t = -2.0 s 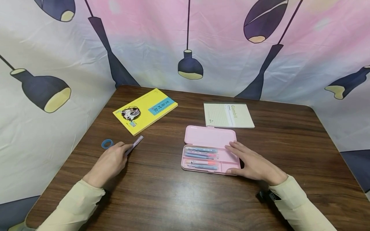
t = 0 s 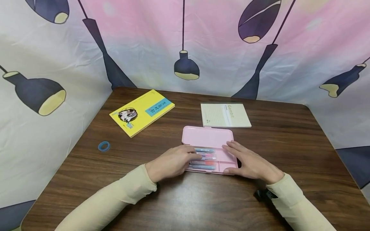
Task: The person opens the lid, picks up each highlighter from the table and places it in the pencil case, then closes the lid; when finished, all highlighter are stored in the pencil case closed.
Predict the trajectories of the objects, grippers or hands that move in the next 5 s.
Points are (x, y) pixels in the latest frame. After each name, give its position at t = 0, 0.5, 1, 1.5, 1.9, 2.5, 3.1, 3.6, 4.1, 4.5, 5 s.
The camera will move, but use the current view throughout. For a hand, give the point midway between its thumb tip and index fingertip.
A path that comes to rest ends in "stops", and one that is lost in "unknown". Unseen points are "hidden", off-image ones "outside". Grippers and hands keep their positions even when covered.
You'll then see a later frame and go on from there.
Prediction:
pink pencil case: (208, 151) (208, 151) (208, 151) (208, 151) (208, 151) (208, 151) (208, 151) (208, 151) (208, 151) (208, 151) (207, 160)
left hand: (191, 160) (193, 164) (192, 165) (192, 164) (191, 164) (191, 164) (192, 162) (186, 134) (184, 127) (184, 128) (190, 157)

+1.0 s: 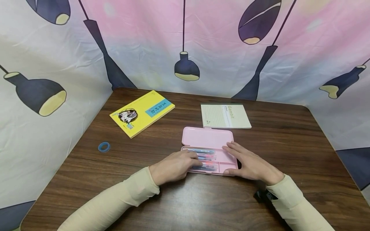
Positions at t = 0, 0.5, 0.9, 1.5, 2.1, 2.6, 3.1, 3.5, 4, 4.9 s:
pink pencil case: (208, 152) (208, 152) (208, 152) (208, 152) (208, 152) (208, 152) (208, 152) (208, 152) (207, 160) (208, 161)
left hand: (192, 166) (192, 165) (191, 165) (191, 165) (192, 163) (186, 135) (184, 128) (184, 129) (190, 158) (191, 166)

